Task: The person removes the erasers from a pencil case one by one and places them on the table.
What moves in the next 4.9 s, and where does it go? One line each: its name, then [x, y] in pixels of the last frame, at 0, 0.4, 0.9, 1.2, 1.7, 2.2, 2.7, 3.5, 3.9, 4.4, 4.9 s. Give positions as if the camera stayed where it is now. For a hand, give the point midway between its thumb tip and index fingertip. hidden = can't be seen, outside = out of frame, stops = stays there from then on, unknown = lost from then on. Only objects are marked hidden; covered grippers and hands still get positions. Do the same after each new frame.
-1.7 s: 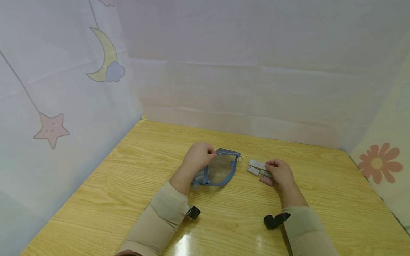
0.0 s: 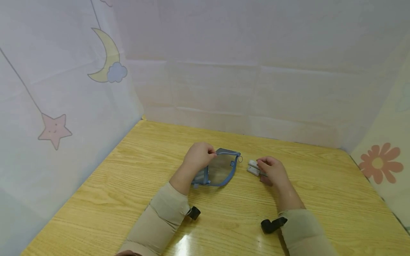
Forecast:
right hand: [262, 161] [254, 165] [246, 166] [240, 166] [228, 170] [219, 172] [216, 172] [215, 173] stops

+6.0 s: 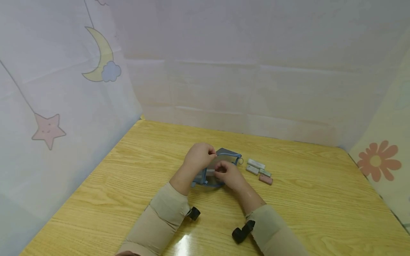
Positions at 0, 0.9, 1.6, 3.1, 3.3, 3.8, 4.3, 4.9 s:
white rectangular eraser: [211, 172] [215, 171] [221, 171] [246, 168] [246, 169] [245, 171] [245, 173] [248, 175]
right hand: [218, 172] [227, 171] [234, 170] [259, 168] [259, 169] [257, 170] stops

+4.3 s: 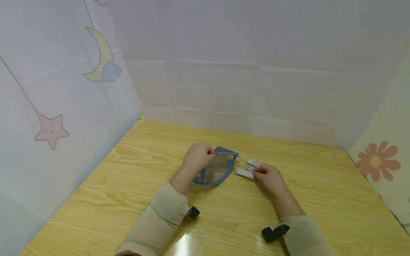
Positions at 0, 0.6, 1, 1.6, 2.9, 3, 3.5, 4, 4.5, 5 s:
right hand: [258, 173] [258, 173] [254, 171] [234, 173] [219, 178] [219, 178] [212, 178] [207, 177] stops

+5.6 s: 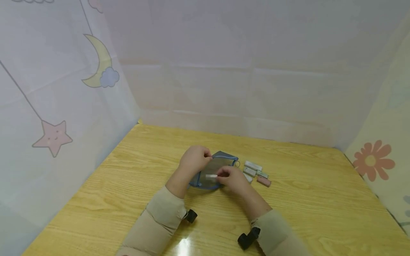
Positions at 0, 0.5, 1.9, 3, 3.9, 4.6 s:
thin white eraser: [211, 176] [228, 173] [269, 168] [269, 173] stops
left hand: [215, 160] [215, 160] [216, 162] [217, 163] [217, 169] [216, 177]
right hand: [220, 178] [238, 176] [278, 170] [278, 177] [280, 170] [277, 168]

